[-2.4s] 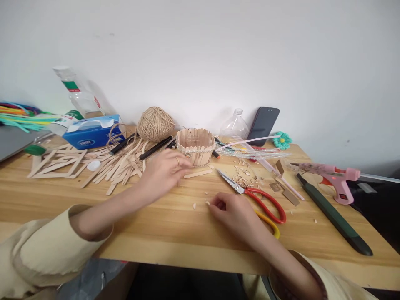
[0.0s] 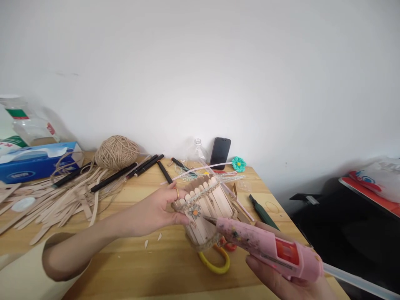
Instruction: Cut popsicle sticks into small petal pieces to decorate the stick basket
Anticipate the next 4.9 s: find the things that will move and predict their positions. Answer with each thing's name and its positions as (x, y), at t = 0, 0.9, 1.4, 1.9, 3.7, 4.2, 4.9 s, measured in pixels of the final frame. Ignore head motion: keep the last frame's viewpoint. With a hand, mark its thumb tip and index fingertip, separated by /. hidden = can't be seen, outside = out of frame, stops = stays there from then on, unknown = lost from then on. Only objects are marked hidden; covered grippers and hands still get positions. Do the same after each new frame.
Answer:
popsicle stick basket: (205, 212) (203, 214) (203, 213) (203, 214) (201, 215) (188, 202) (172, 191)
pink hot glue gun: (269, 247) (268, 249) (268, 252) hidden (291, 254) (283, 194) (270, 195)
left hand: (193, 219)/(199, 217) (195, 222)/(195, 219) (193, 222)/(195, 219) (193, 223)/(196, 218) (189, 219)/(193, 217) (175, 206)/(184, 200) (164, 196)/(169, 190)
right hand: (240, 248)/(229, 233) (243, 250)/(232, 237) (247, 254)/(239, 232) unknown

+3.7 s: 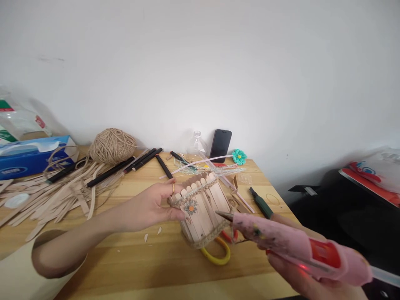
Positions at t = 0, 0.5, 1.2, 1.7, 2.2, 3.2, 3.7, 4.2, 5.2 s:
popsicle stick basket: (201, 209) (188, 196) (170, 185) (148, 177) (142, 178) (148, 190) stops
pink hot glue gun: (297, 248) (285, 186) (273, 187) stops
small wooden petal piece: (146, 238) (146, 238) (146, 238) (146, 238) (143, 222) (145, 195) stops
left hand: (189, 214)/(193, 211) (173, 200)/(183, 194) (162, 190)/(167, 184) (140, 186)/(148, 178) (133, 186)/(142, 181) (137, 199)/(145, 193) (135, 198)/(144, 193) (136, 200)/(143, 196) (135, 202)/(145, 195)
right hand: (262, 242)/(252, 229) (272, 186)/(268, 184) (283, 205)/(288, 207) (151, 242)/(148, 233) (148, 222)/(142, 221) (150, 196)/(142, 193) (153, 197)/(142, 196) (152, 199)/(142, 199) (153, 200)/(144, 201)

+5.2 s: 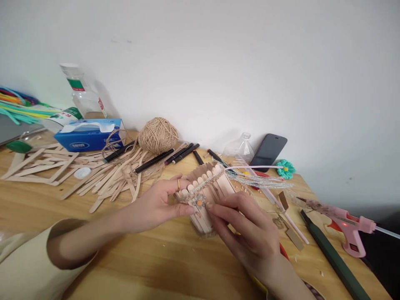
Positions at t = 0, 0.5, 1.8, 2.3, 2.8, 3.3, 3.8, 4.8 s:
popsicle stick basket: (206, 197) (207, 198) (215, 193) (246, 205) (291, 244) (291, 249) (288, 251) (278, 239)
pink hot glue gun: (345, 223) (345, 223) (345, 223) (356, 225) outside hidden outside hidden
small wooden petal piece: (207, 205) (208, 205) hidden hidden (284, 249) (286, 261) (285, 264) (272, 247)
left hand: (198, 211)/(204, 204) (197, 209)/(199, 205) (200, 202)/(202, 194) (228, 214)/(228, 202) (273, 254)/(270, 244) (274, 264)/(268, 251) (273, 266)/(268, 253) (259, 249)/(259, 236)
right hand: (215, 212)/(208, 213) (218, 215)/(209, 212) (384, 258)/(392, 260) (339, 229)/(361, 249) outside outside outside outside

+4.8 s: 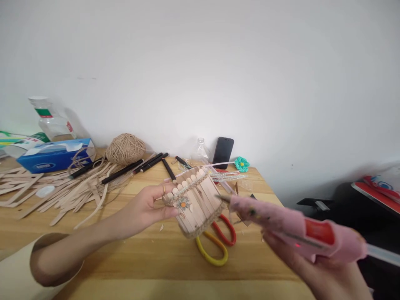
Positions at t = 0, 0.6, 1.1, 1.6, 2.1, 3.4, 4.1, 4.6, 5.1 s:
popsicle stick basket: (196, 202) (180, 189) (168, 184) (153, 174) (143, 173) (153, 190) stops
pink hot glue gun: (297, 229) (274, 194) (275, 192) stops
small wooden petal piece: (191, 208) (178, 195) (166, 190) hidden hidden (152, 199) (151, 199) (152, 200) hidden
small wooden petal piece: (161, 227) (161, 227) (161, 227) (161, 227) (160, 220) (151, 199) stops
left hand: (180, 209)/(185, 204) (170, 195)/(176, 190) (160, 192)/(165, 184) (145, 182)/(149, 176) (135, 182)/(142, 175) (139, 202)/(145, 199) (139, 203)/(146, 200) (140, 204)/(147, 200) (140, 201)/(143, 202)
right hand: (261, 224)/(250, 206) (273, 192)/(273, 189) (277, 201)/(279, 200) (178, 232)/(170, 230) (164, 225)/(158, 227) (158, 199)/(151, 198) stops

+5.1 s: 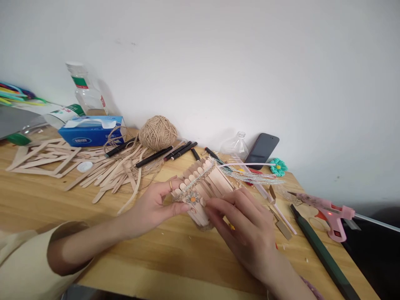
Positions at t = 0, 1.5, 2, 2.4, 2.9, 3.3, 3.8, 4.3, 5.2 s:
small wooden petal piece: hidden hidden (201, 196) (200, 199) (199, 204) hidden hidden hidden (207, 207)
left hand: (191, 204)/(191, 203) (189, 208)/(194, 204) (189, 201)/(194, 194) (196, 210)/(207, 192) (201, 206)/(211, 193) (208, 208)/(219, 193) (209, 213)/(222, 194) (211, 215)/(224, 192) (212, 201)/(220, 184)
right hand: (211, 207)/(207, 204) (214, 216)/(206, 207) (233, 198)/(251, 174) (205, 208)/(234, 164) (206, 211)/(225, 167) (207, 208)/(227, 168) (210, 205)/(225, 169) (210, 207)/(225, 170) (213, 203)/(226, 169)

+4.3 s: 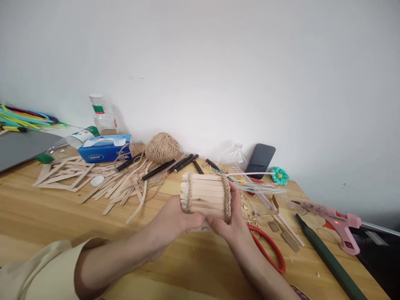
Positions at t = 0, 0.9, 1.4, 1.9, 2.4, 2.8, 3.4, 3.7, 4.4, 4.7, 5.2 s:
popsicle stick basket: (206, 200) (207, 200) (208, 200) (209, 200) (209, 200) (202, 195) (200, 193) (194, 206) (190, 238) (206, 206) (209, 217)
small wooden petal piece: hidden (207, 214) (208, 214) (209, 214) (209, 214) (201, 204) (199, 206) (197, 207) (187, 222) (204, 205) (208, 219)
small wooden petal piece: hidden hidden (208, 217) (205, 213) (203, 210) (201, 207) (198, 210) (196, 211) (185, 225) (203, 202) (207, 215)
left hand: (210, 220)/(221, 200) (211, 208)/(217, 192) (213, 218)/(222, 197) (212, 222)/(226, 197) (214, 222)/(225, 200) (197, 192)/(206, 192) (202, 182)/(215, 184) (193, 176)/(210, 191) (205, 185)/(200, 207) (195, 205)/(188, 176) (200, 223)/(194, 183)
right hand: (210, 214)/(222, 179) (212, 210)/(222, 179) (215, 209)/(223, 178) (214, 209)/(224, 179) (215, 209)/(223, 179) (256, 183)/(254, 177) (207, 209)/(195, 201) (208, 221)/(208, 228) (194, 236)/(198, 210) (205, 217)/(209, 201) (201, 227)/(198, 211)

